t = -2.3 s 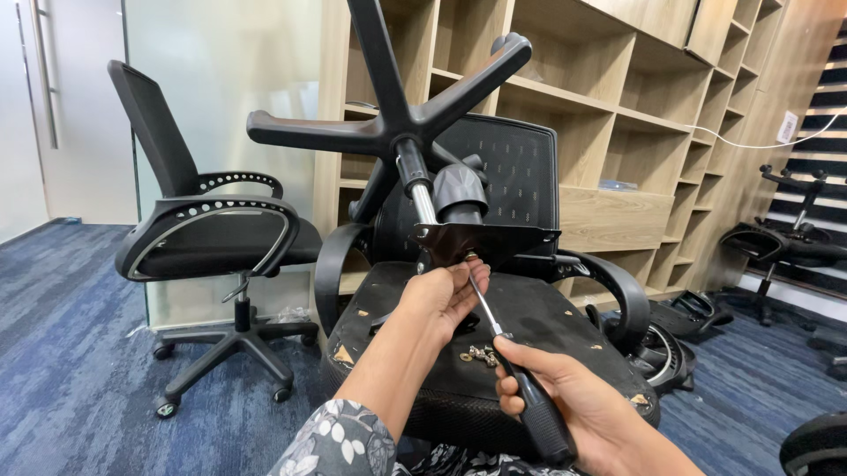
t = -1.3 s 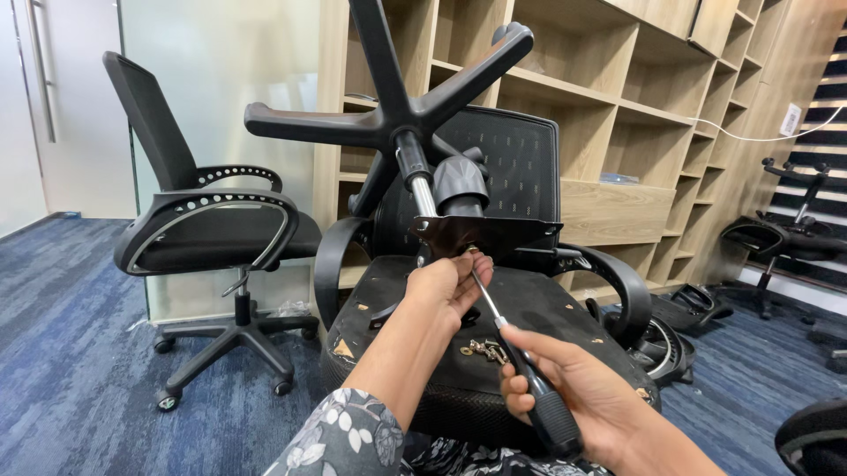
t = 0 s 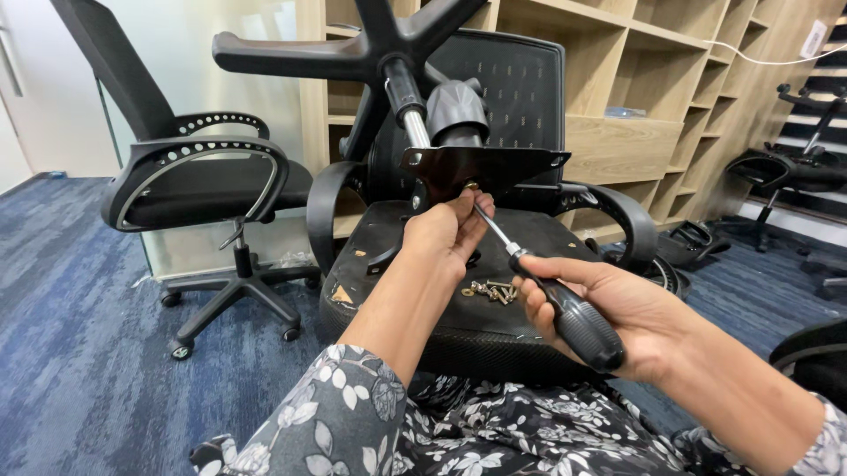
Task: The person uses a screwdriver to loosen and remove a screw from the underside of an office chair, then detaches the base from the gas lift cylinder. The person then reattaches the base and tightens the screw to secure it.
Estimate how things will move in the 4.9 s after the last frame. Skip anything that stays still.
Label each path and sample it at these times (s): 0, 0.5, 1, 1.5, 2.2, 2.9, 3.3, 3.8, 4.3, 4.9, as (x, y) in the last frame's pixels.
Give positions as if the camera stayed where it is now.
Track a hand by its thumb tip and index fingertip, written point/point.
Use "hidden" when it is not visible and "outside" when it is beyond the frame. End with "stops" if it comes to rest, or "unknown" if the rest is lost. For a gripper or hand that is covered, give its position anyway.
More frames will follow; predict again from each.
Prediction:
black-handled screwdriver: (556, 297) (561, 301) (568, 291) (567, 292) (557, 292) (579, 271) (573, 267) (569, 269) (556, 277) (554, 285)
right hand: (535, 260)/(530, 277) (542, 261)/(536, 278) (551, 247)/(535, 268) (551, 254)/(542, 272) (546, 247)/(512, 275) (562, 237)/(543, 269) (562, 238)/(532, 255) (553, 234)/(521, 252) (550, 237)/(511, 256) (541, 245)/(514, 272)

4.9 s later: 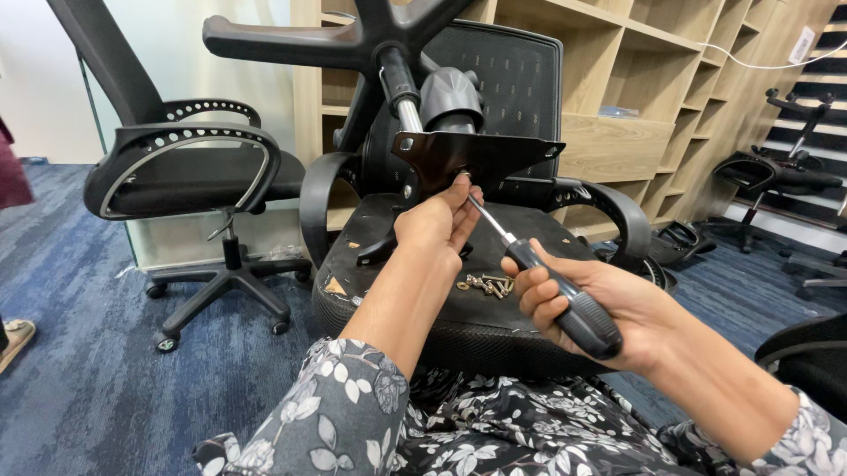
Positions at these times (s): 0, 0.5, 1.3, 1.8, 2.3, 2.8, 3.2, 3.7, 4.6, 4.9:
black-handled screwdriver: (549, 280) (563, 265) (550, 282) (597, 236) (557, 202) (554, 181) (541, 189) (577, 229) (543, 253) (533, 261)
chair base with gas lift and mounting plate: (406, 108) (407, 109) (406, 108) (406, 108) (408, 110) (423, 86) (436, 91) (430, 114) (491, 106) (492, 119)
left hand: (466, 178)/(468, 182) (466, 179)/(464, 181) (466, 177)/(465, 180) (384, 193)/(399, 233) (410, 149)/(432, 191) (419, 145)/(440, 215) (435, 69)/(424, 101) (440, 72)/(425, 86) (519, 36)/(512, 39) (523, 64)/(514, 56)
right hand: (537, 240)/(510, 266) (547, 238)/(506, 240) (525, 248)/(512, 273) (582, 170)/(575, 209) (535, 142)/(512, 166) (560, 125)/(518, 140) (565, 114)/(510, 175) (570, 186)/(557, 189) (539, 237)/(537, 222) (528, 248)/(530, 234)

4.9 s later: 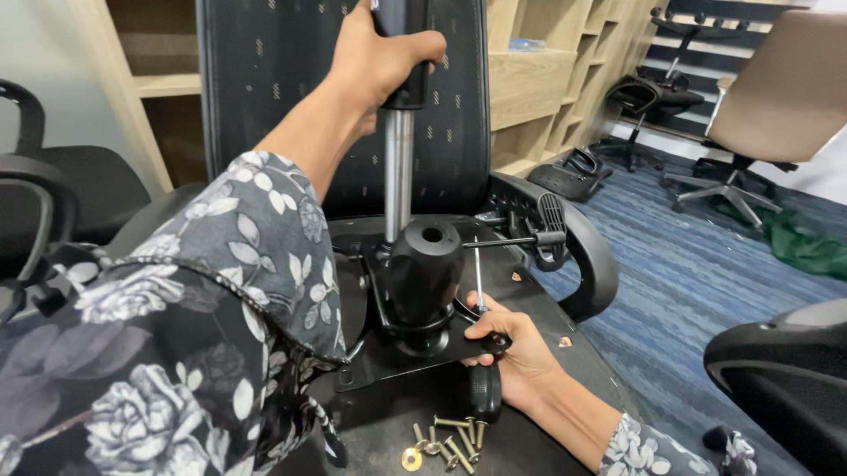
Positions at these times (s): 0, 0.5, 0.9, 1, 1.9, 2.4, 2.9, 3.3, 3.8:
black-handled screwdriver: (483, 350) (480, 348) (483, 344) (487, 337) (515, 344) (515, 347) (525, 343) (528, 340) (534, 342)
chair base with gas lift and mounting plate: (400, 145) (395, 152) (389, 154) (383, 154) (367, 184) (374, 178) (389, 179) (387, 185) (390, 189)
left hand: (439, 51)/(421, 33) (428, 64)/(412, 51) (414, 66)/(392, 44) (403, 70)/(382, 49) (388, 110)/(344, 89) (345, 326)/(340, 320) (357, 337)/(355, 324) stops
right hand: (474, 333)/(473, 304) (469, 330)/(468, 304) (469, 331)/(468, 305) (471, 329)/(473, 305) (476, 337)/(473, 331) (468, 331)/(467, 332) (488, 324)/(483, 331) (487, 323)/(487, 330) (492, 324)/(492, 330)

